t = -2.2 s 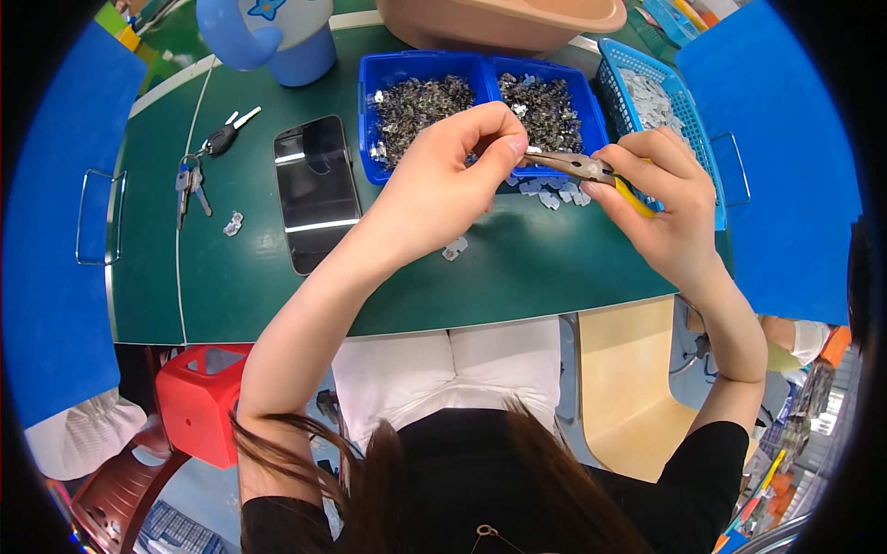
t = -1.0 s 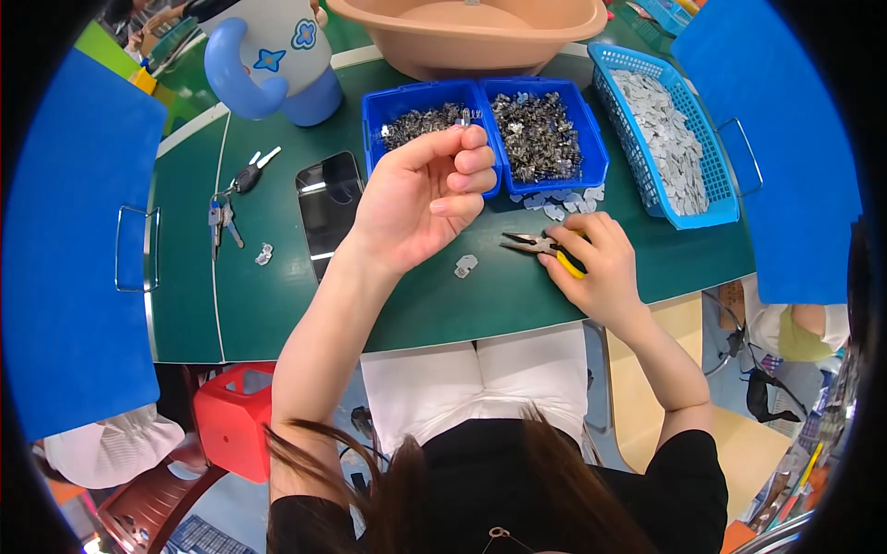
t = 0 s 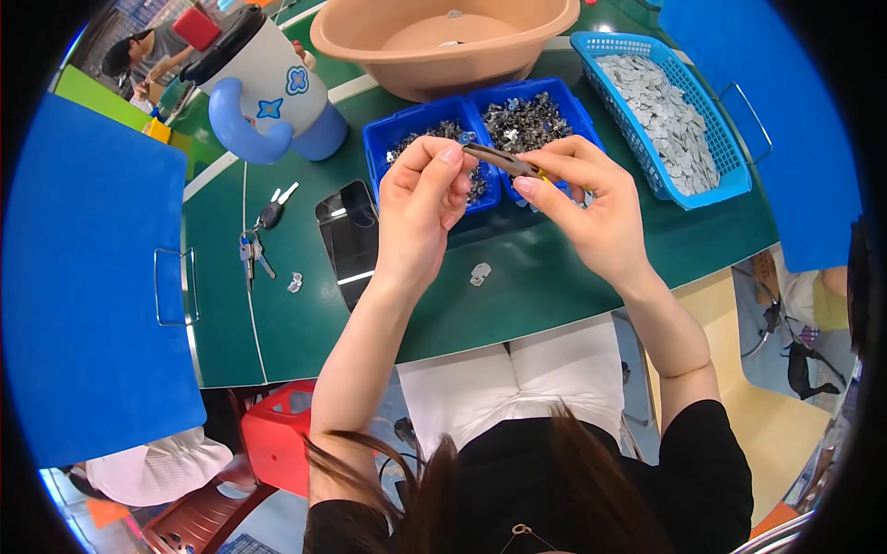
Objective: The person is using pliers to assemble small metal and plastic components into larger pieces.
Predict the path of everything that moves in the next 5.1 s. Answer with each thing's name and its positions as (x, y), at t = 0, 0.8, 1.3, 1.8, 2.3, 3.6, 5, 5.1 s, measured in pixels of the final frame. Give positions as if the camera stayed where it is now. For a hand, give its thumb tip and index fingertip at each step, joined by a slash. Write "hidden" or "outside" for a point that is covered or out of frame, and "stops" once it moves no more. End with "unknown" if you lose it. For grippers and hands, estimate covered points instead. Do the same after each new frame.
yellow-handled needle-nose pliers: (527, 169) (559, 232) (557, 255) stops
small metal clip: (466, 141) (444, 133) (532, 200) (535, 203) (531, 198) (503, 237) (472, 257) (470, 256)
flat grey plastic piece: (480, 274) (480, 274) (480, 274) hidden hidden (479, 257) (469, 248) (466, 248)
left hand: (452, 146)/(467, 160) (438, 141)/(454, 160) (520, 208)/(515, 211) (523, 209)/(522, 208) (522, 206)/(521, 205) (475, 272)/(472, 260) (478, 270)/(456, 259) (477, 270)/(455, 259)
right hand: (525, 188)/(522, 160) (566, 241)/(565, 215) (556, 209)/(545, 173) (544, 219)/(540, 195) (544, 212)/(539, 194) (516, 235)/(506, 218) (483, 256)/(480, 239) (481, 254)/(478, 236)

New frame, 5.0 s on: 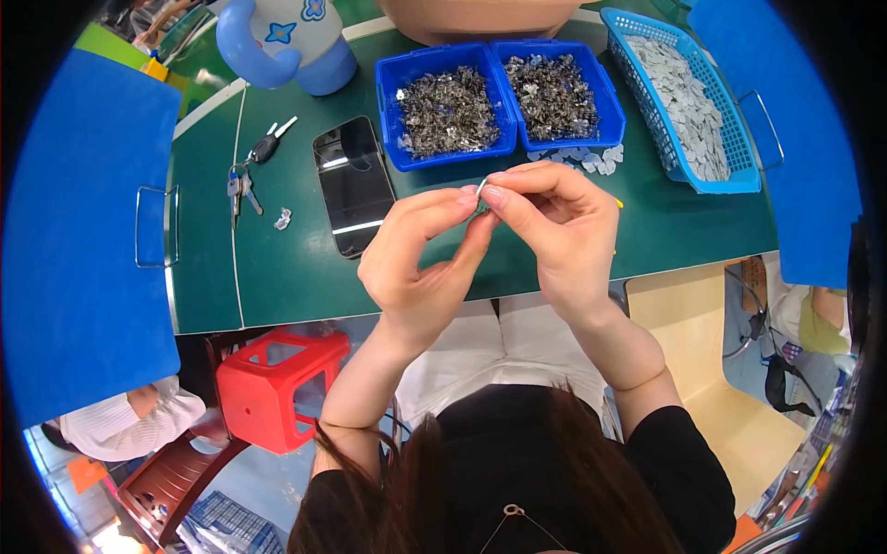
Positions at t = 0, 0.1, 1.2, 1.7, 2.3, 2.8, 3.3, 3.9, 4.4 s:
yellow-handled needle-nose pliers: (579, 216) (579, 216) (565, 207) (584, 207) (613, 257) (606, 258) (599, 267) (607, 273) (604, 255)
small metal clip: (482, 198) (481, 197) (489, 214) (490, 218) (510, 253) (514, 259) (532, 268) (538, 270) (521, 278)
flat grey plastic piece: (481, 188) (478, 187) (482, 208) (482, 213) (510, 244) (509, 255) (529, 261) (535, 263) (517, 275)
left hand: (486, 214)/(466, 197) (485, 214)/(465, 197) (462, 221)/(457, 211) (466, 223)/(459, 218) (482, 255)/(484, 252) (491, 264)/(493, 256) (507, 273)/(515, 271) (502, 288)/(513, 269) (491, 280)/(501, 269)
right hand: (495, 198)/(494, 179) (493, 195)/(492, 176) (574, 222)/(588, 185) (595, 226)/(603, 192) (647, 260)/(622, 226) (643, 259)/(613, 220) (639, 257)/(638, 244) (656, 285)/(648, 247) (631, 266)/(626, 232)

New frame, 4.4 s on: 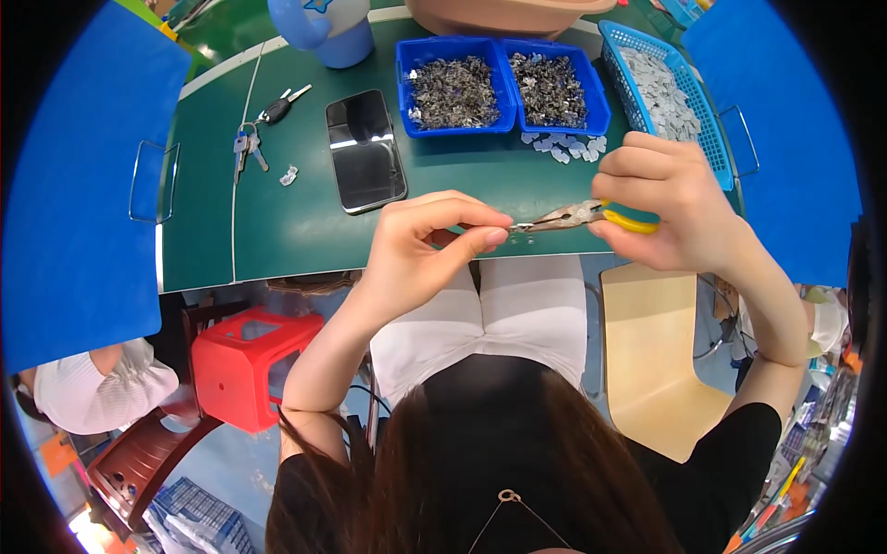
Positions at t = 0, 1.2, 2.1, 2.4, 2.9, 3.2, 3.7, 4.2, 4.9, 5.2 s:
yellow-handled needle-nose pliers: (593, 212) (530, 187) (523, 191) (566, 179) (566, 175) (566, 175) (564, 175) (557, 175) (559, 172) (570, 158)
flat grey plastic piece: (517, 226) hidden (473, 179) (467, 245) (481, 213) stops
small metal clip: hidden hidden hidden hidden hidden hidden hidden hidden (455, 62) (492, 100)
left hand: (493, 231)/(502, 222) (508, 199)/(517, 173) (467, 237)/(471, 186) (457, 274)/(469, 252) (481, 129)/(475, 121) (467, 94)/(462, 88) (460, 95)/(455, 85) (479, 71)/(481, 62) (448, 52)/(454, 60) (484, 84)/(485, 90)
right hand: (615, 227)/(611, 195) (569, 170)/(570, 160) (556, 220)/(557, 200) (584, 209)/(588, 196) (568, 156)/(574, 135) (517, 127)/(527, 99) (568, 193)/(583, 174) (563, 205)/(572, 188) (564, 205)/(572, 191) (531, 131)/(537, 112)

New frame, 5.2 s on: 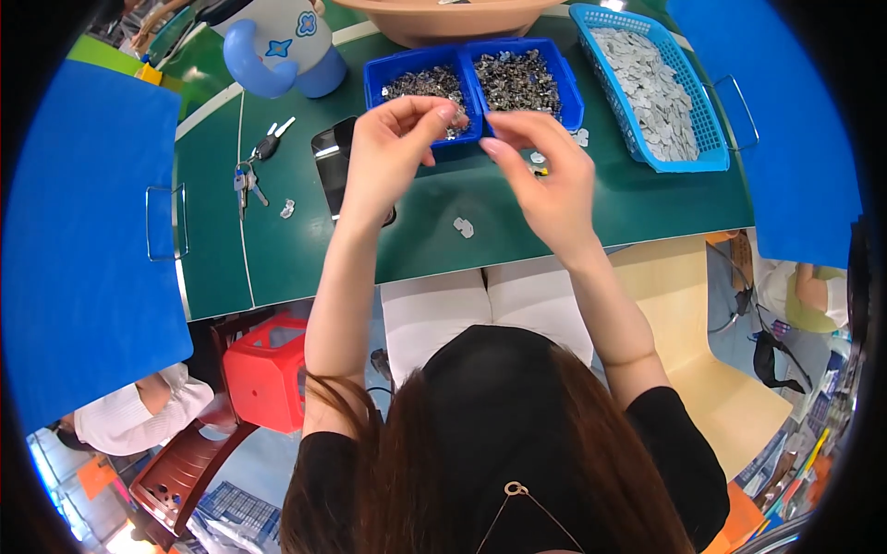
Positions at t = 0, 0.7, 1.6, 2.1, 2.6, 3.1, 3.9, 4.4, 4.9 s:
yellow-handled needle-nose pliers: (538, 169) (538, 169) (539, 173) (550, 190) (562, 192) (515, 163) (526, 161) (521, 182) (532, 219)
small metal clip: (459, 119) (458, 129) (433, 170) (441, 193) (451, 191) (479, 200) (481, 202) (461, 201) (454, 205)
left hand: (447, 107)/(452, 109) (449, 130)/(456, 128) (428, 181)/(422, 167) (433, 204)/(429, 184) (445, 203)/(440, 185) (465, 217)/(470, 210) (474, 211)/(473, 203) (455, 210)/(458, 204) (445, 211)/(448, 208)
right hand: (499, 148)/(501, 128) (472, 135)/(470, 129) (555, 206)/(570, 172) (565, 219)/(572, 178) (557, 207)/(552, 189) (492, 200)/(490, 179) (495, 196)/(493, 173) (504, 211)/(498, 178) (527, 235)/(524, 204)

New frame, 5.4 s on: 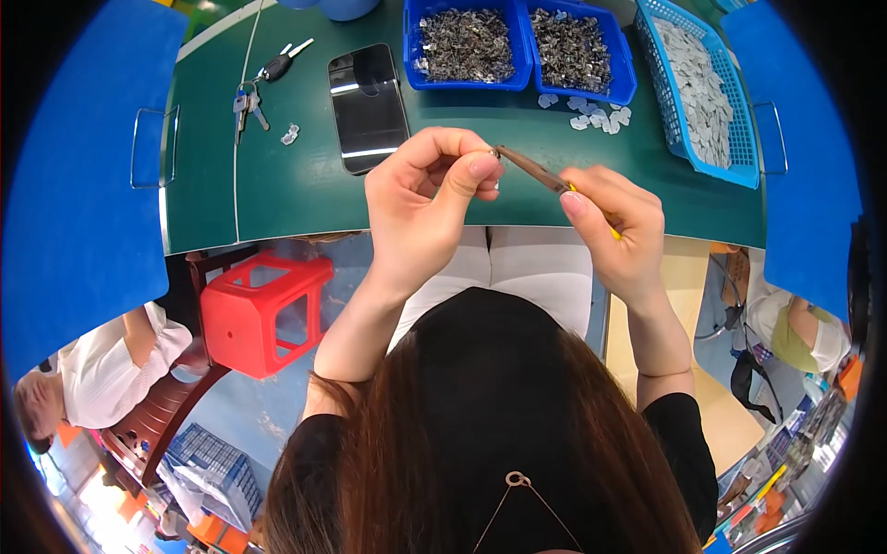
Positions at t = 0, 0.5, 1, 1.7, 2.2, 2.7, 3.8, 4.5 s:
yellow-handled needle-nose pliers: (565, 190) (556, 209) (565, 193) (566, 195) (573, 196) (573, 205) (569, 229) (583, 192)
small metal clip: (496, 152) (498, 158) (489, 151) (486, 166) (496, 165) (498, 170) (505, 190) (482, 159)
left hand: (488, 155)/(488, 157) (488, 156)/(487, 157) (479, 155)/(480, 157) (481, 174)/(477, 170) (483, 169)/(483, 166) (487, 173)/(487, 170) (497, 188)/(493, 186) (479, 164)/(475, 163)
right hand: (567, 198)/(559, 185) (564, 194)/(539, 230) (563, 209)/(558, 169) (567, 216)/(566, 168) (576, 214)/(563, 181) (588, 210)/(551, 198) (581, 222)/(546, 241) (597, 191)/(558, 194)

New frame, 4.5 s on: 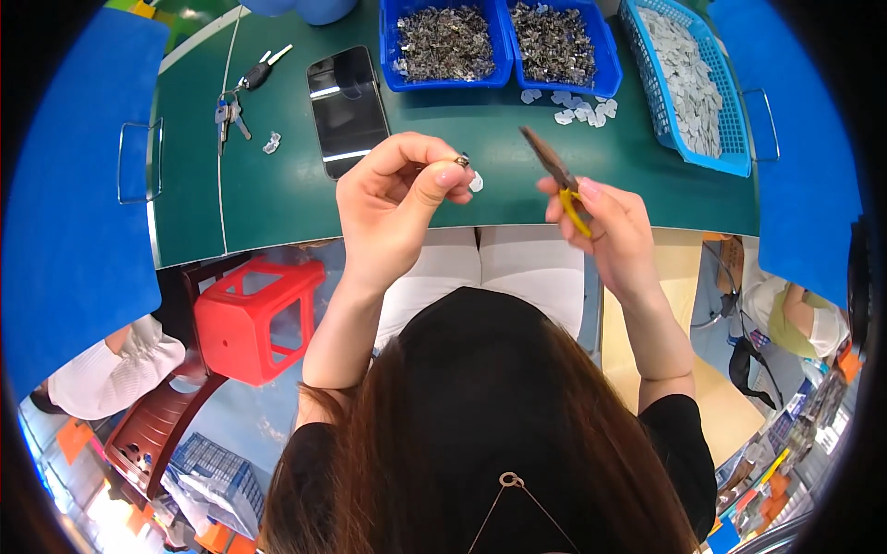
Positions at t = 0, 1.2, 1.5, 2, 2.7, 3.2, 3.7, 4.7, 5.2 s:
yellow-handled needle-nose pliers: (568, 188) (554, 148) (554, 148) (554, 148) (554, 148) (554, 148) (554, 148) (576, 182) (557, 214)
flat grey plastic piece: (475, 181) (475, 181) (479, 184) (488, 160) (479, 163) (497, 170) (487, 180) (454, 194) (451, 203)
small metal clip: (462, 161) (493, 183) (504, 176) (493, 165) (484, 166) (492, 171) (481, 179) (457, 212) (461, 220)
left hand: (459, 166)/(455, 164) (484, 186)/(486, 186) (471, 188)/(474, 172) (480, 176)/(476, 151) (477, 174)/(476, 152) (478, 175)/(484, 160) (464, 178)/(465, 166) (441, 205)/(436, 204) (443, 211)/(439, 211)
right hand: (583, 187)/(543, 191) (507, 195)/(502, 175) (512, 180)/(509, 162) (503, 179)/(503, 161) (498, 175)/(492, 155) (504, 185)/(506, 159) (525, 185)/(530, 153) (599, 182)/(558, 176) (571, 229)/(565, 178)

